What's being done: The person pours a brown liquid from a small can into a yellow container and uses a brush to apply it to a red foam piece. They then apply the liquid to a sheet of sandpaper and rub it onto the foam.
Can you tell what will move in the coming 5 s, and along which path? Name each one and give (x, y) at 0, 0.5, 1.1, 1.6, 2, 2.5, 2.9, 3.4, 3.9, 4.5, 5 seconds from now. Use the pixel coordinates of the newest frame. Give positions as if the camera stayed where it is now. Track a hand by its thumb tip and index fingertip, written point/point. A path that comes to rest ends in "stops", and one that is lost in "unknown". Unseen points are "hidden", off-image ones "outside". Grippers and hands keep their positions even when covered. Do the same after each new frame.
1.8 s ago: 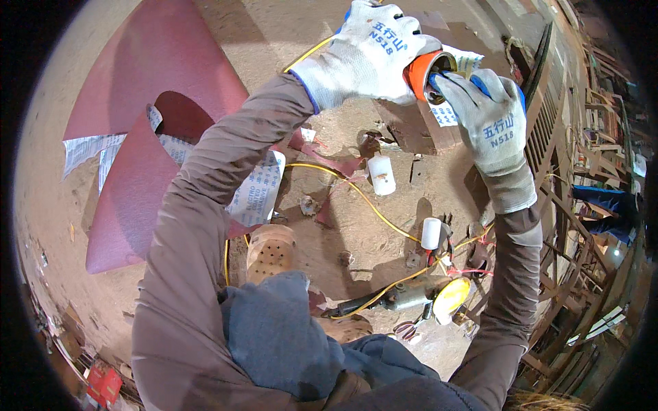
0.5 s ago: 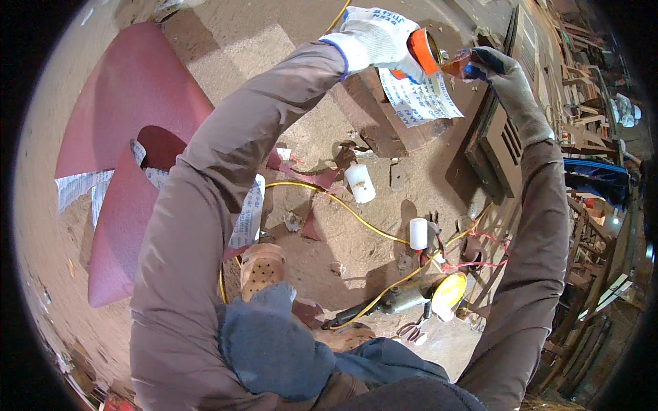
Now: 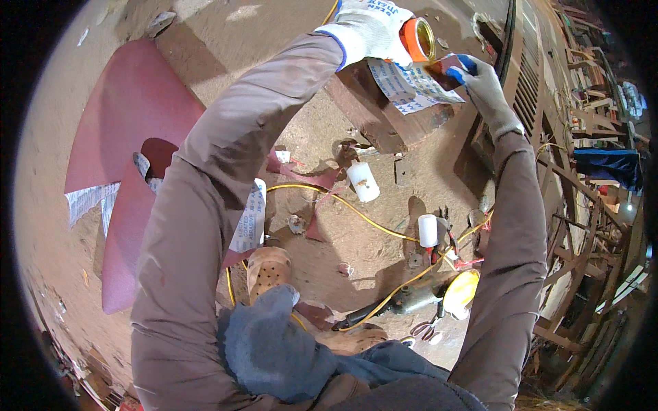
small orange glue can: (416, 39) (424, 41) (369, 27) (297, 124) stops
small dark red spreader piece: (442, 71) (430, 77) (430, 66) (418, 80) (433, 76) (404, 89) (442, 78) (421, 71) (423, 89) (399, 75) (427, 63)
left hand: (411, 57)/(408, 25) (408, 59)/(418, 21) (373, 54)/(364, 16) (299, 148)/(298, 101) (328, 118)/(306, 53) (384, 107)/(370, 48) (396, 80)/(402, 36) (385, 60)/(394, 39) (379, 62)/(390, 39) (373, 55)/(385, 29) (375, 58)/(390, 32)
right hand: (449, 69)/(448, 60) (434, 75)/(429, 70) (442, 67)/(440, 57) (431, 83)/(422, 72) (438, 78)/(432, 65) (424, 93)/(410, 85) (449, 81)/(445, 69) (431, 76)/(426, 62) (433, 87)/(431, 77) (413, 80)/(401, 68) (441, 71)/(432, 59)

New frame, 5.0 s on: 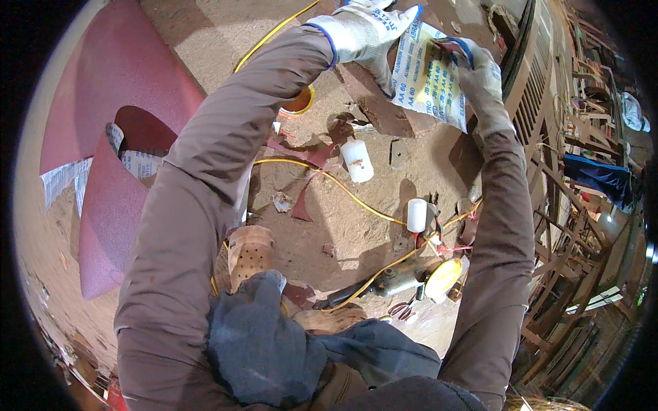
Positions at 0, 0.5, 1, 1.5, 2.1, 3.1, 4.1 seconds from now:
small dark red spreader piece: (446, 47) (429, 80) (474, 67) (418, 39) (445, 50) (473, 93) (475, 84)
small sandpaper sheet with blue-printed back: (430, 77) (432, 74) (435, 76) (420, 76) (432, 55) (441, 80) (439, 76)
left hand: (391, 31)/(412, 8) (396, 28)/(415, 7) (393, 39)/(414, 8) (391, 29)/(411, 9) (393, 29)/(412, 6) (394, 53)/(414, 18) (432, 33)/(424, 15)
right hand: (459, 58)/(452, 44) (441, 91)/(432, 79) (476, 81)/(476, 63) (436, 52)/(423, 41) (459, 60)/(447, 44) (470, 101)/(464, 85) (482, 89)/(482, 77)

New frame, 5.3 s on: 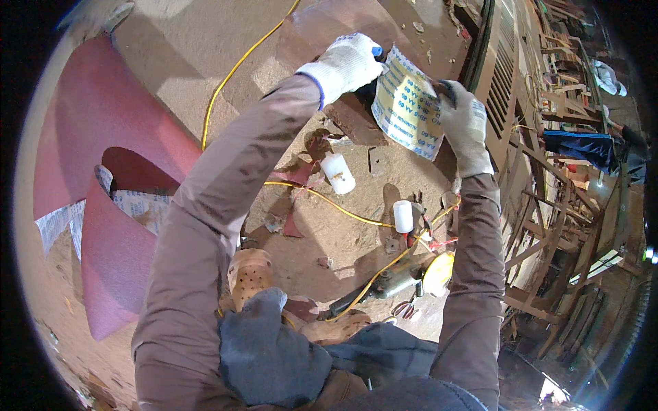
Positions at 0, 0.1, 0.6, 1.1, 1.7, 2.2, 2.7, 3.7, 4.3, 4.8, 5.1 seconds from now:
small dark red spreader piece: (440, 88) (446, 91) (372, 80) (393, 85) (397, 78) (376, 93) (422, 79) (373, 55) (396, 122) (397, 119) (402, 115)
small sandpaper sheet with blue-printed back: (409, 105) (409, 105) (422, 100) (414, 108) (410, 111) (416, 108) (413, 110) (393, 76) (395, 76) (396, 72) (401, 75)
left hand: (384, 68)/(376, 58) (381, 71)/(374, 61) (381, 113)/(381, 108) (382, 117)/(384, 107) (378, 114)/(380, 106) (379, 116)/(380, 105) (382, 113)/(381, 103) (357, 51)/(354, 44) (362, 51)/(359, 44) (358, 47)/(356, 41) (365, 53)/(360, 49)
right hand: (439, 97)/(437, 84) (442, 96)/(443, 85) (387, 93)/(382, 78) (407, 97)/(401, 90) (409, 88)/(401, 72) (395, 101)/(381, 88) (435, 89)/(427, 75) (384, 57)/(373, 47) (419, 122)/(400, 118) (416, 129)/(404, 117) (418, 131)/(408, 116)

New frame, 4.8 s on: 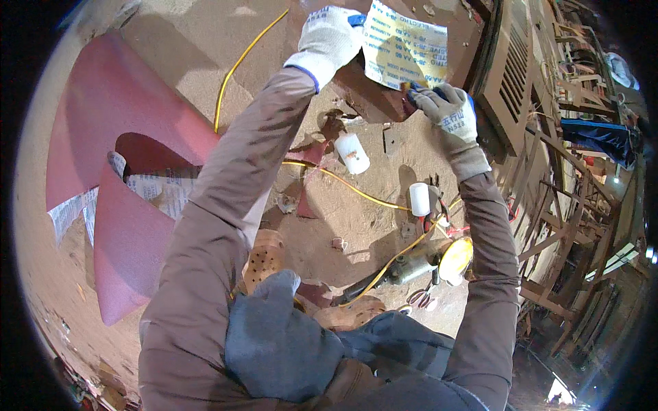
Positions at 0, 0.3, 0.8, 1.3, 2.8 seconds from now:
small dark red spreader piece: (409, 97) (413, 92) (433, 27) (382, 28) (446, 75)
small sandpaper sheet with blue-printed back: (405, 49) (411, 52) (406, 55) (372, 44) (396, 62)
left hand: (366, 25)/(364, 21) (372, 31)/(367, 28) (365, 26)/(368, 18) outside (395, 16)/(403, 15)
right hand: (428, 107)/(415, 95) (431, 108)/(419, 94) (443, 40)/(435, 23) (401, 32)/(385, 20) (450, 89)/(439, 68)

